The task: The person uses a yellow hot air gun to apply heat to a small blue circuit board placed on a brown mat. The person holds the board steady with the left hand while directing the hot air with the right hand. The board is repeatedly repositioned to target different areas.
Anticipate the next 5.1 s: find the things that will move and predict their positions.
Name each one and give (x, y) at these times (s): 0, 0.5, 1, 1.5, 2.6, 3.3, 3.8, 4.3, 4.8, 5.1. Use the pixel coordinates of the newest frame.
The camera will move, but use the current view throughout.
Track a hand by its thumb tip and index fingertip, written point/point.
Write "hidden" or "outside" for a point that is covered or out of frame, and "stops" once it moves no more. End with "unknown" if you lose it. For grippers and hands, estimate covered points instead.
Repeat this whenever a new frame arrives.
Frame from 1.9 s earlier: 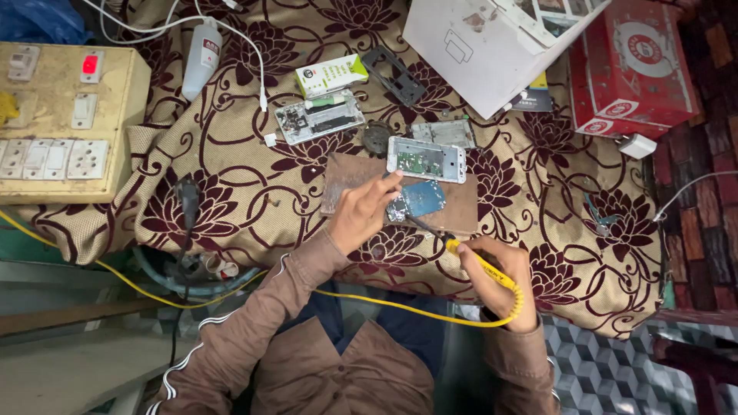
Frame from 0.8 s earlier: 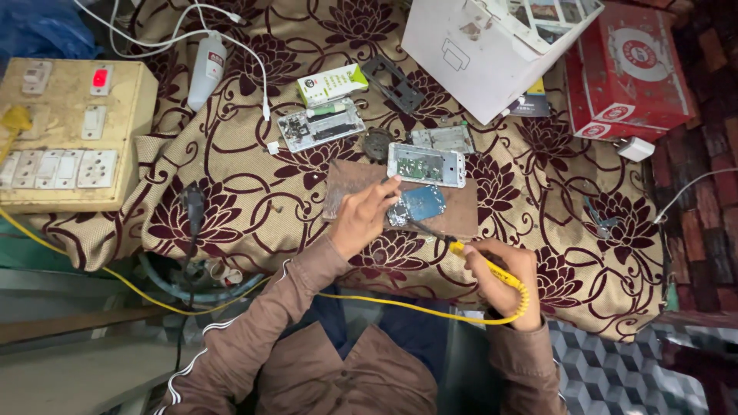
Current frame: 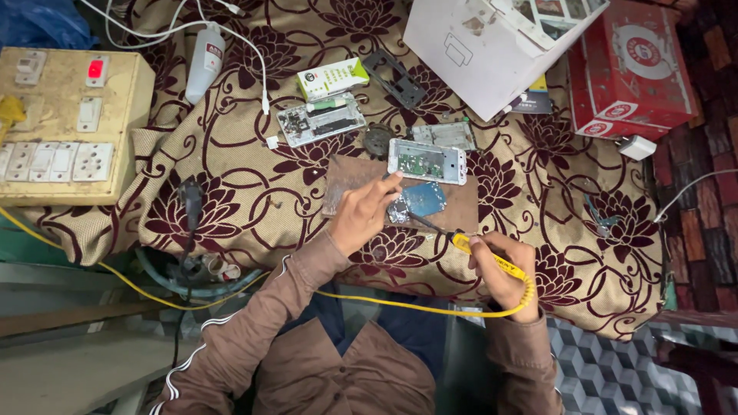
yellow soldering iron: (464, 242) (463, 245) (467, 239) (463, 245) (472, 240) (465, 243) (456, 254) (453, 252) (445, 256) (445, 258)
right hand: (474, 242)/(470, 257) (470, 246)/(467, 254) (483, 235)/(474, 252) (469, 250)/(463, 252) (477, 250)/(480, 242) (475, 246)/(474, 245) (456, 265)/(460, 256) (459, 249)/(465, 265) (444, 260)/(452, 265) (444, 270)/(449, 266)

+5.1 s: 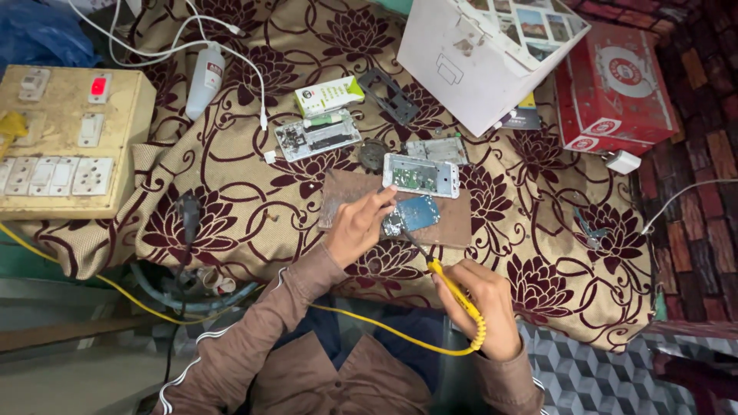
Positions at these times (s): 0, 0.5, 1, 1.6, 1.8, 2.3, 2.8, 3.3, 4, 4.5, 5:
yellow soldering iron: (438, 270) (452, 263) (456, 258) (464, 255) (459, 257) (454, 258) (456, 260) (460, 256) (459, 258) stops
right hand: (438, 281)/(443, 277) (456, 263)/(462, 272) (465, 260)/(467, 269) (478, 256)/(476, 264) (468, 257)/(470, 268) (462, 261)/(466, 264) (464, 263)/(467, 265) (472, 253)/(470, 269) (466, 257)/(467, 272) (464, 258)/(465, 269) (458, 266)/(457, 265)

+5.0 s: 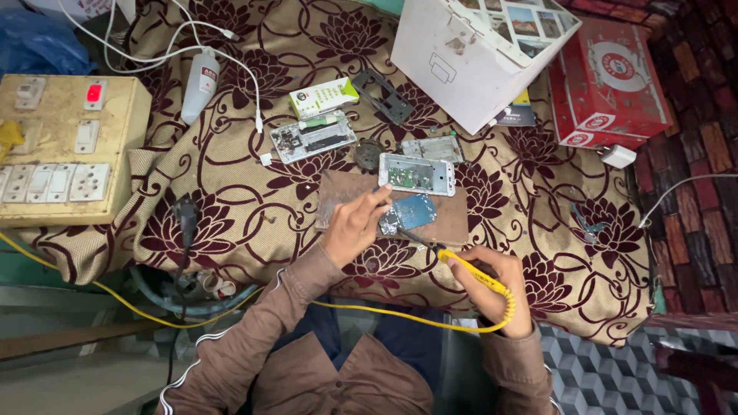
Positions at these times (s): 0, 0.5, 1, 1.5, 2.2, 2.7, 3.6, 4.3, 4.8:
yellow soldering iron: (452, 258) (455, 254) (452, 254) (454, 256) (441, 263) (443, 261) (442, 260) (443, 253) (433, 220)
right hand: (454, 264)/(452, 263) (464, 254)/(464, 262) (459, 255)/(461, 266) (461, 256)/(462, 265) (443, 266)/(447, 272) (448, 262)/(453, 271) (449, 258)/(456, 273) (450, 251)/(454, 259) (437, 212)/(443, 208)

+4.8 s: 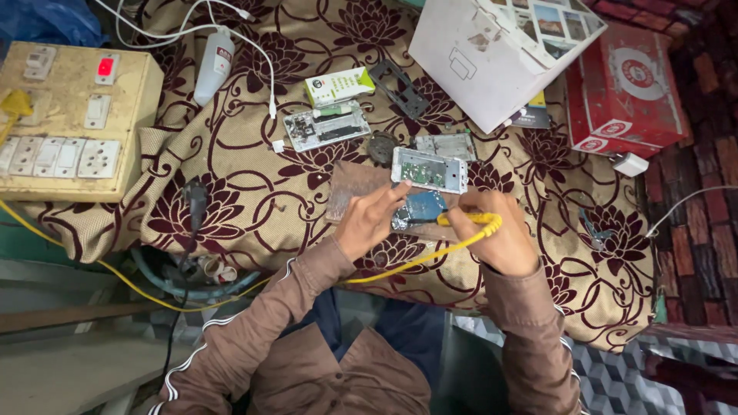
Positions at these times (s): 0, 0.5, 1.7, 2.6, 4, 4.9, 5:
yellow soldering iron: (447, 219) (447, 221) (447, 211) (474, 231) (457, 263) stops
left hand: (392, 207)/(410, 179) (388, 207)/(410, 177) (391, 203)/(401, 176) (390, 204)/(395, 178) (398, 205)/(406, 180) (392, 205)/(401, 183) (395, 204)/(391, 180)
right hand: (452, 211)/(458, 207) (444, 226)/(450, 211) (450, 212)/(457, 208) (481, 228)/(483, 233) (460, 266)/(463, 266) (457, 276)/(459, 263) (457, 277)/(461, 267)

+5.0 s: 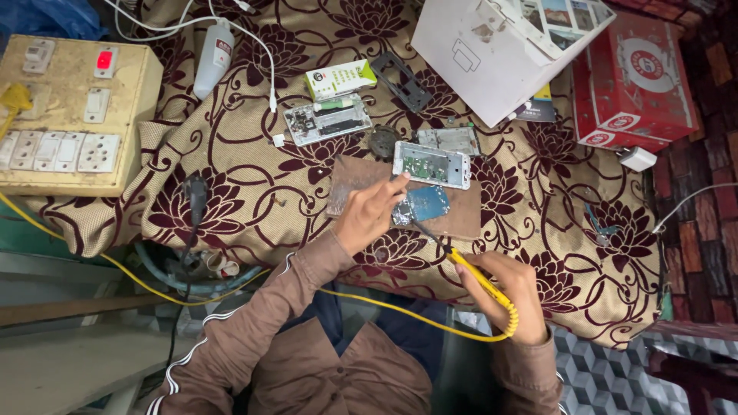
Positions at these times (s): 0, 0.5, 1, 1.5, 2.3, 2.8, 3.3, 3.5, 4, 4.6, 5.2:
left hand: (398, 196)/(393, 172) (396, 197)/(408, 172) stops
right hand: (460, 271)/(464, 260) (470, 255)/(468, 261) (455, 268)/(458, 258) (469, 251)/(468, 266) (474, 253)/(472, 254) (464, 259)/(466, 260) (450, 267)/(453, 265) (458, 256)/(463, 272) (445, 270)/(448, 265) (463, 256)/(467, 270) (456, 268)/(460, 252)

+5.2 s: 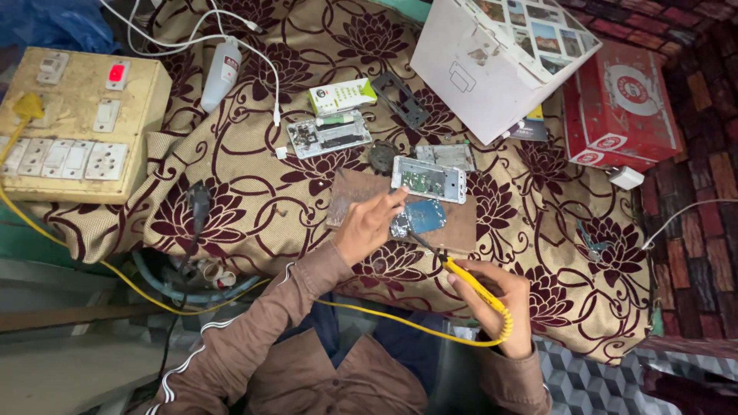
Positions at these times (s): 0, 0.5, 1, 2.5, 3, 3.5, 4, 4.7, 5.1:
right hand: (453, 279)/(457, 263) (461, 275)/(461, 263) (459, 266)/(460, 268) (460, 277)/(456, 272) (466, 264)/(465, 281) (450, 280)/(454, 272) (455, 266)/(455, 273) (461, 272)/(460, 272) (463, 266)/(462, 275)

